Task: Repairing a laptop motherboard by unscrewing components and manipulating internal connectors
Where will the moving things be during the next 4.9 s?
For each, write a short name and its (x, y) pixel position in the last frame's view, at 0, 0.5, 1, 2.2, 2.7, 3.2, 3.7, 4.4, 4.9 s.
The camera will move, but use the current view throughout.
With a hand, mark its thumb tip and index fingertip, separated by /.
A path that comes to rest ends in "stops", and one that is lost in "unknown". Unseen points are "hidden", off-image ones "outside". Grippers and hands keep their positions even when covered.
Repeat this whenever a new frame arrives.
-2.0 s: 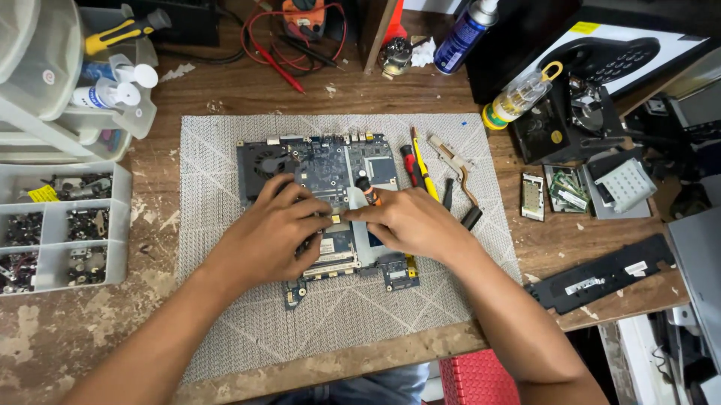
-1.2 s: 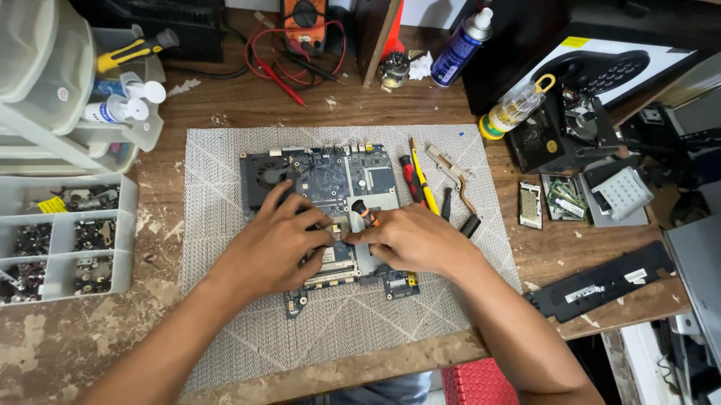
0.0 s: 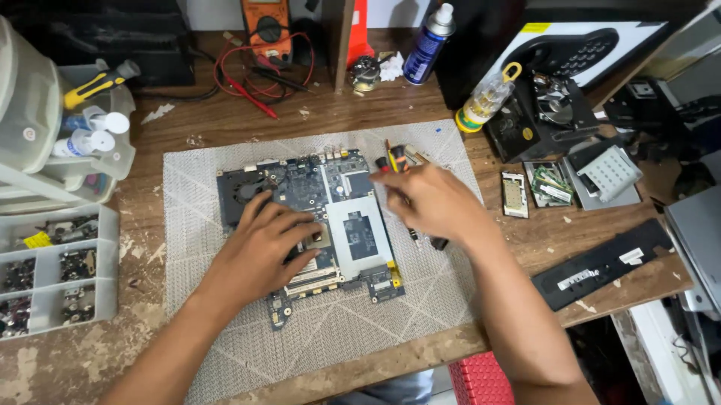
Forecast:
orange and black screwdriver: (403, 164) hidden hidden (464, 183) stops
red and black screwdriver: (384, 166) (384, 166) (384, 166) (385, 190) (354, 185) (324, 207) (311, 216) (297, 218) (295, 220)
left hand: (317, 252)/(322, 230) (311, 253)/(320, 230) (386, 231)/(393, 209) (285, 261)/(285, 229) (293, 258)/(289, 231) (299, 257)/(296, 231) stops
right hand: (389, 199)/(369, 186) (444, 173)/(440, 130) (440, 170)/(434, 151) (384, 201)/(377, 167) (356, 184)/(374, 127) (319, 215)/(341, 183) (304, 228)/(317, 199) (290, 237)/(294, 202) (292, 242)/(290, 202)

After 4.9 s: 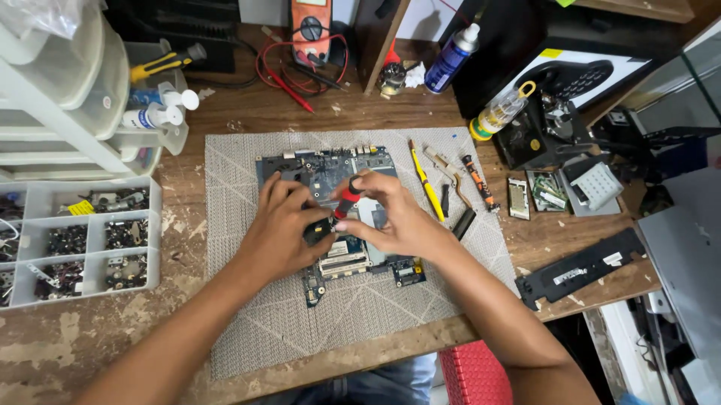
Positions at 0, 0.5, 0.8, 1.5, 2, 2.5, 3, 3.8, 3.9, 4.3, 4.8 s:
right hand: (340, 223)/(350, 185) (337, 225)/(351, 186) (343, 221)/(341, 186) (345, 212)/(355, 168) (352, 219)/(351, 174) (351, 220)/(342, 182) (354, 221)/(346, 184) (354, 219)/(351, 178) (345, 222)/(348, 181) stops

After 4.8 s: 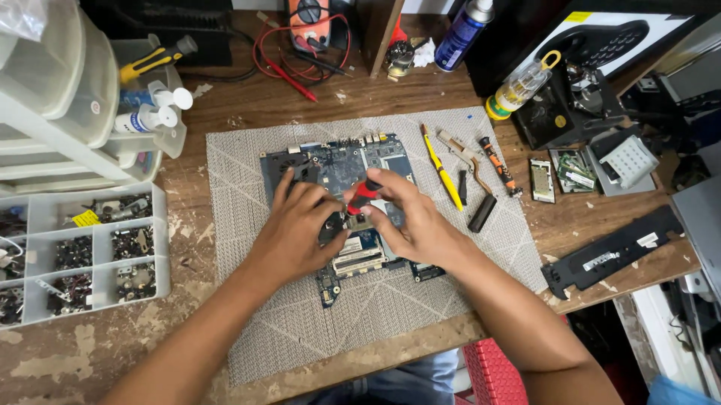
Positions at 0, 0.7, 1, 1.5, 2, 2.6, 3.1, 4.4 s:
right hand: (357, 212)/(359, 170) (360, 218)/(356, 177) (363, 212)/(369, 175) (359, 212)/(360, 176) (362, 214)/(356, 183) (361, 214)/(363, 184) (359, 217)/(364, 179) (366, 202)/(378, 159)

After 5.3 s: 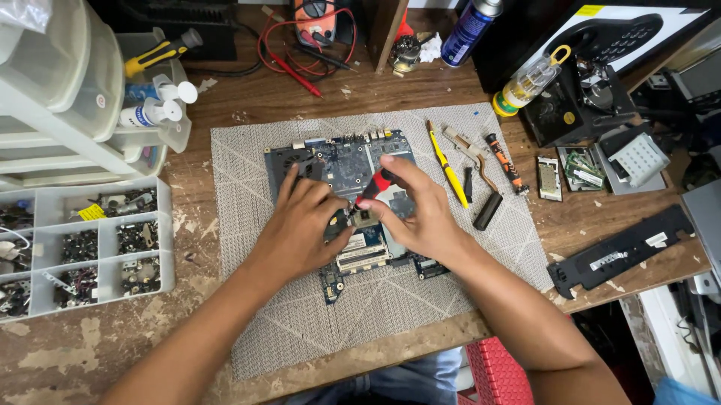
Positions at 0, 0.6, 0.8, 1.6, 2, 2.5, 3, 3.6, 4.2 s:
right hand: (372, 202)/(386, 157) (367, 211)/(368, 169) (370, 202)/(378, 165) (371, 198)/(379, 158) (370, 202)/(381, 164) (367, 207)/(366, 167) (362, 214)/(364, 177) (370, 201)/(377, 163) (360, 214)/(367, 172)

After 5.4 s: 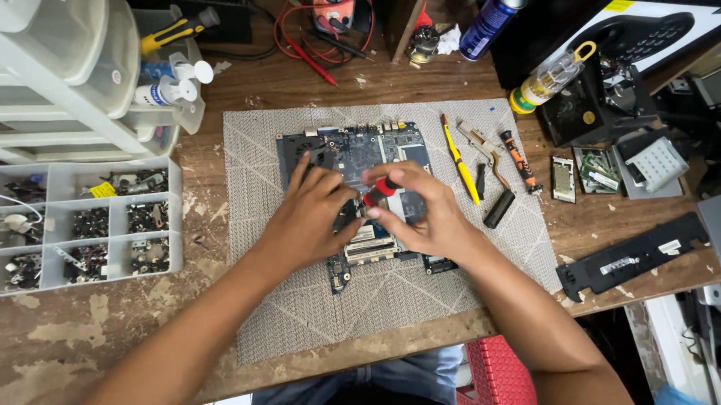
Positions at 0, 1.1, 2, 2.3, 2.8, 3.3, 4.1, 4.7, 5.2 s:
red and black screwdriver: (377, 192) (385, 179) (387, 181) (386, 182) (385, 184) (379, 183) (394, 175) (386, 184) (391, 175)
right hand: (372, 209)/(383, 168) (377, 196)/(402, 147) (376, 201)/(400, 159) (380, 199)/(399, 160) (374, 203)/(397, 161) (372, 199)/(391, 159) (386, 194)/(404, 147) (379, 201)/(396, 161) (384, 192)/(402, 144)

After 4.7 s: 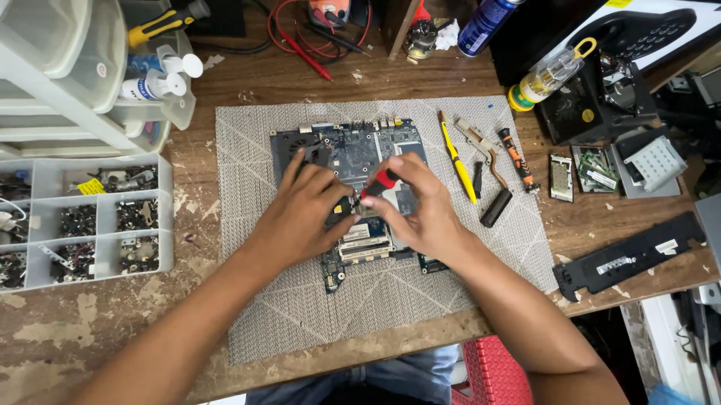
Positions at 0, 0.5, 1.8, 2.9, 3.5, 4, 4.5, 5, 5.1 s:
red and black screwdriver: (379, 185) (382, 175) (441, 143) (441, 137) stops
yellow-handled brush: (457, 158) (457, 158) hidden (453, 159) (412, 182) (386, 187) (409, 188) (406, 191) (407, 181)
small metal bracket: hidden hidden (340, 180) (345, 189) (344, 183) (345, 184) (350, 190) (347, 193) (355, 197)
left hand: (354, 221)/(351, 199) (355, 221)/(351, 200) (327, 179)/(343, 164) (328, 187)/(352, 178) (325, 179)/(337, 176) (327, 178)/(337, 178) (331, 184)/(342, 184) (334, 186)/(343, 188) (338, 191)/(346, 193)
right hand: (374, 200)/(391, 160) (379, 191)/(398, 142) (447, 128)/(490, 77) (451, 165)/(453, 146) (412, 184)/(398, 180) (382, 192)/(382, 192) (407, 189)/(409, 190) (398, 191)/(403, 194) (406, 184)/(407, 187)

